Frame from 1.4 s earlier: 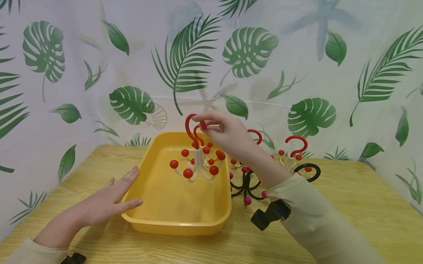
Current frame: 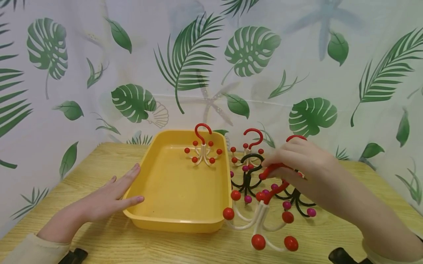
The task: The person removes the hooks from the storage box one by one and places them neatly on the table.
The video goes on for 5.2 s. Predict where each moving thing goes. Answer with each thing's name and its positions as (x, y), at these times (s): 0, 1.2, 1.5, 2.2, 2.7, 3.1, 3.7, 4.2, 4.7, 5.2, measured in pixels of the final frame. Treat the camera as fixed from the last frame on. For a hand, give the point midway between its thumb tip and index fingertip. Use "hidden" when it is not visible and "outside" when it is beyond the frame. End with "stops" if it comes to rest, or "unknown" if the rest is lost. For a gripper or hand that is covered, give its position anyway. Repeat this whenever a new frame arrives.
red and cream multi-prong hook: (263, 209) (256, 223) stops
right hand: (268, 172) (254, 194) (252, 197) (259, 171) (248, 144) (231, 130) (219, 125) (215, 133) (212, 137) (213, 137)

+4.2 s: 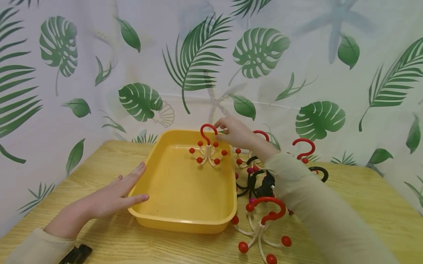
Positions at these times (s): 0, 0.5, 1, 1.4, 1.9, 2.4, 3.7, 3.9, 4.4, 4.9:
red and cream multi-prong hook: (208, 146) (208, 146) (209, 147) (209, 139) (229, 136) (274, 140) (330, 207) (336, 214) (334, 214) (332, 230)
right hand: (220, 134) (218, 138) (218, 137) (221, 126) (238, 117) (273, 112) (330, 170) (335, 178) (347, 184) (343, 198)

